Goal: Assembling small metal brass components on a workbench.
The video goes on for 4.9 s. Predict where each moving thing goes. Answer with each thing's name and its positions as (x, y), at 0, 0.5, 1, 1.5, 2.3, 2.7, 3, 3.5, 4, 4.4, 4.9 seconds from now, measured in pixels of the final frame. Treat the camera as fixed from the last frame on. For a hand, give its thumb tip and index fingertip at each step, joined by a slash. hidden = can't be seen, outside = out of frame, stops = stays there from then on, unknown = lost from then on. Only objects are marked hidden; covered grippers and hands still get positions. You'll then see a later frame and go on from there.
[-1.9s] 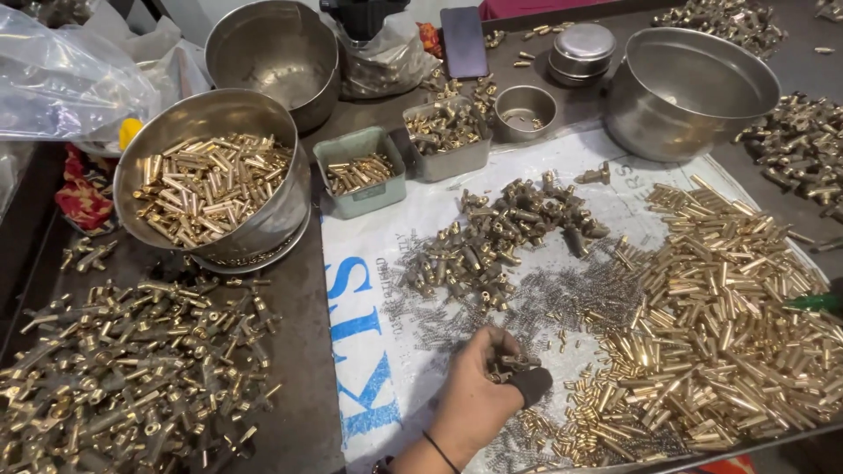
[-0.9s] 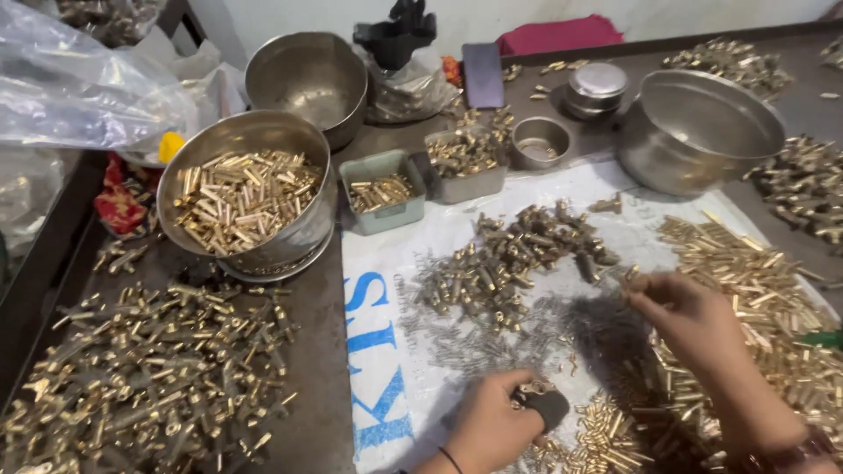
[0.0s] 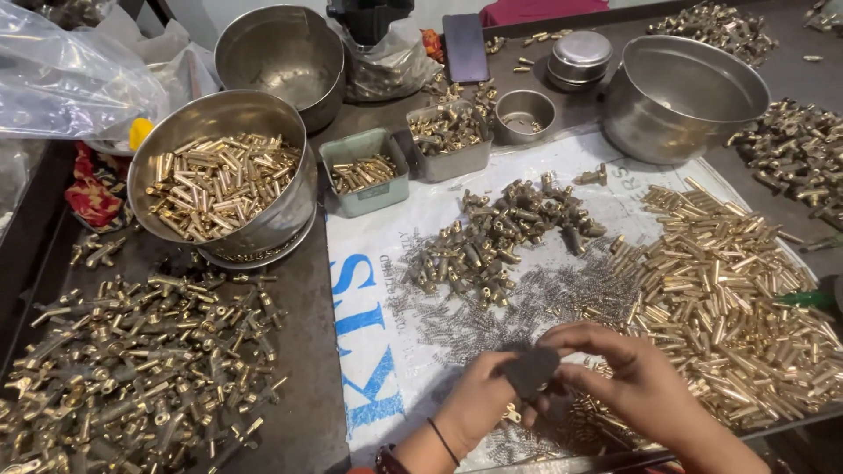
handful of brass valve bodies: (524, 399) (505, 378) (507, 372) (506, 371) (505, 372) (505, 376) (494, 371) stops
left hand: (543, 378)/(555, 380) (509, 331)/(529, 365) (508, 331)/(525, 362) (508, 326)/(526, 361) (506, 333)/(526, 352) (508, 342)/(522, 358) (498, 332)/(513, 362) (495, 331)/(514, 356) (498, 331)/(516, 356) (493, 325)/(510, 348) (496, 331)/(515, 356)
right hand: (561, 375)/(544, 353) (568, 355)/(565, 335) (581, 347)/(571, 342) (585, 358)/(580, 325) (508, 280)/(499, 257) (646, 292)/(635, 282) (577, 344)/(563, 324) (579, 350)/(566, 329) (556, 311)/(553, 298) (536, 269)/(532, 253) (587, 340)/(579, 322)

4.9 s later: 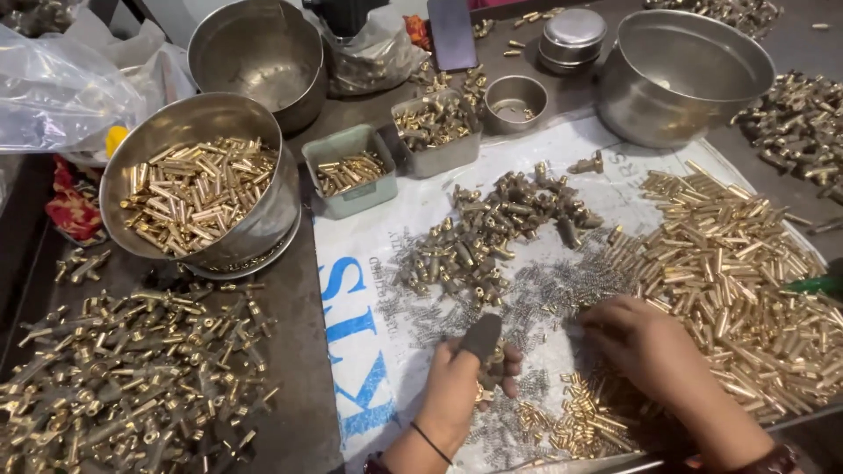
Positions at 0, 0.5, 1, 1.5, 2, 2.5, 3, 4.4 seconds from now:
handful of brass valve bodies: (491, 371) (487, 374) (484, 377) (491, 382) (498, 383) (416, 388) (327, 348) hidden
left hand: (491, 333)/(512, 357) (484, 326)/(508, 359) (480, 331)/(498, 343) (486, 334)/(491, 340) (497, 343)/(513, 360) (387, 331)/(433, 361) (299, 328)/(327, 335) (415, 286)/(400, 290)
right hand: (586, 336)/(578, 318) (570, 337)/(564, 322) (534, 361)/(525, 335) (523, 378)/(516, 353) (528, 380)/(530, 358) (595, 392)/(599, 386) (589, 397)/(594, 388) (656, 275)/(645, 269)

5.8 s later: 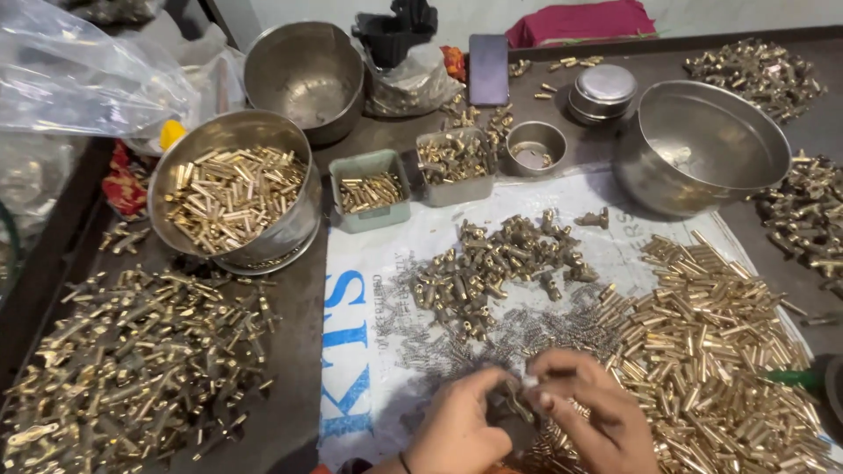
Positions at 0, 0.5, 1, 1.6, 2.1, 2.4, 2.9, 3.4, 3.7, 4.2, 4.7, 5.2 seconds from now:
handful of brass valve bodies: (515, 396) (490, 368) (494, 390) (512, 396) (502, 415) (477, 394) (477, 393) (499, 412) (481, 393) (473, 363) stops
small brass tube: hidden hidden (608, 302) (528, 386) hidden hidden hidden hidden hidden hidden hidden hidden
left hand: (515, 428)/(519, 395) (498, 392)/(500, 363) (504, 411)/(511, 387) (506, 422)/(523, 389) (509, 381)/(524, 406) (477, 347)/(498, 388) (476, 346)/(493, 379) (493, 379)/(505, 375) (488, 353)/(490, 381) (493, 389)/(506, 362) (482, 391)/(495, 366) (482, 386)/(495, 359)
right hand: (551, 393)/(543, 385) (605, 298)/(615, 283) (608, 311)/(597, 299) (551, 378)/(533, 366) (563, 367)/(557, 339) (529, 389)/(529, 369) (517, 387)/(517, 372) (510, 401)/(516, 388) (550, 296)/(556, 282) (547, 291)/(544, 275) (510, 364)/(503, 348) (609, 298)/(613, 289)

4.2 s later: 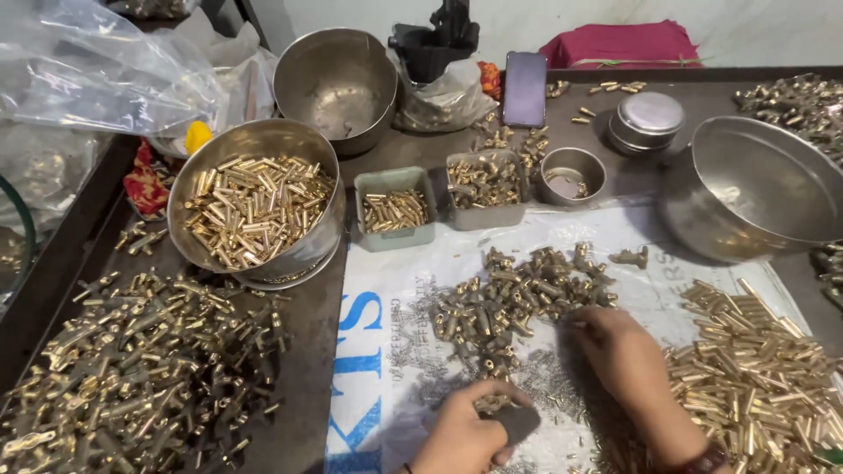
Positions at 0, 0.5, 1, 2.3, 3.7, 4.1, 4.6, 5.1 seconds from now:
handful of brass valve bodies: (494, 406) (498, 413) (497, 408) (518, 432) (515, 436) (507, 453) (494, 441) (501, 438)
left hand: (514, 438)/(529, 409) (503, 439)/(517, 412) (504, 435)/(518, 405) (522, 460)/(530, 438) (522, 461)/(526, 447) (521, 428)/(528, 453) (504, 393)/(522, 437) (500, 386)/(518, 431)
right hand: (577, 334)/(575, 316) (534, 413)/(528, 394) (645, 348)/(650, 338) (581, 428)/(567, 397) (540, 437)/(533, 421) (569, 419)/(565, 387) (572, 437)/(566, 412) (554, 432)/(552, 413)

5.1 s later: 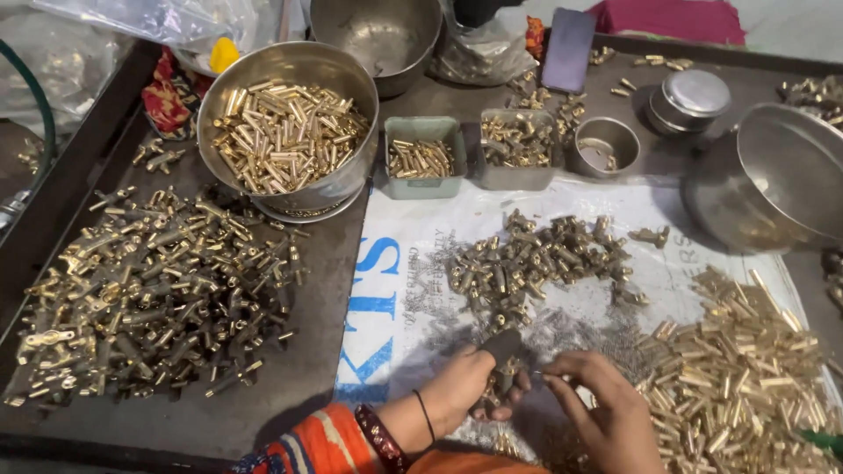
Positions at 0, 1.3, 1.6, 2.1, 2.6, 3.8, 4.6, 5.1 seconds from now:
handful of brass valve bodies: (501, 387) (511, 363) (502, 368) (503, 371) (520, 382) (521, 391) (494, 396) (491, 397)
left hand: (505, 341)/(517, 383) (523, 391)/(539, 365) (500, 388)/(521, 373) (504, 388)/(519, 378) (525, 405)/(539, 385) (535, 416)/(533, 416) (513, 349)/(524, 386) (506, 352)/(519, 375)
right hand: (552, 387)/(552, 370) (569, 323)/(565, 308) (542, 313)/(538, 304) (546, 328)/(550, 314) (605, 343)/(608, 322) (539, 406)/(535, 390) (555, 395)/(551, 376) (525, 395)/(525, 379)

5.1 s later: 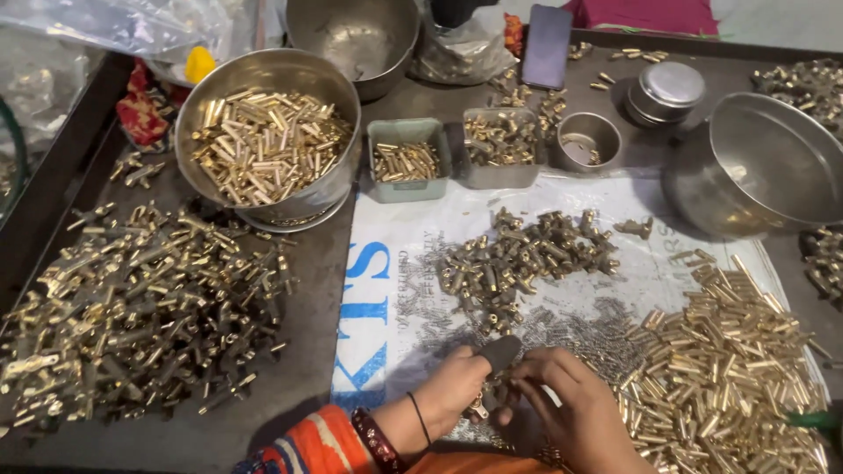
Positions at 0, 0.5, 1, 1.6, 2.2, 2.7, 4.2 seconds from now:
handful of brass valve bodies: hidden hidden hidden (452, 280) (537, 377) (515, 368) (512, 385)
left hand: (503, 348)/(517, 370) (303, 281)/(299, 263) (448, 285)/(443, 267) (450, 292)/(472, 275) (525, 396)/(537, 369) (527, 394)/(542, 375) (523, 374)/(530, 384)
right hand: (523, 390)/(522, 373) (545, 392)/(544, 381) (532, 406)/(533, 391) (558, 303)/(556, 291) (560, 375)/(559, 364) (556, 363)/(553, 348) (580, 374)/(581, 350)

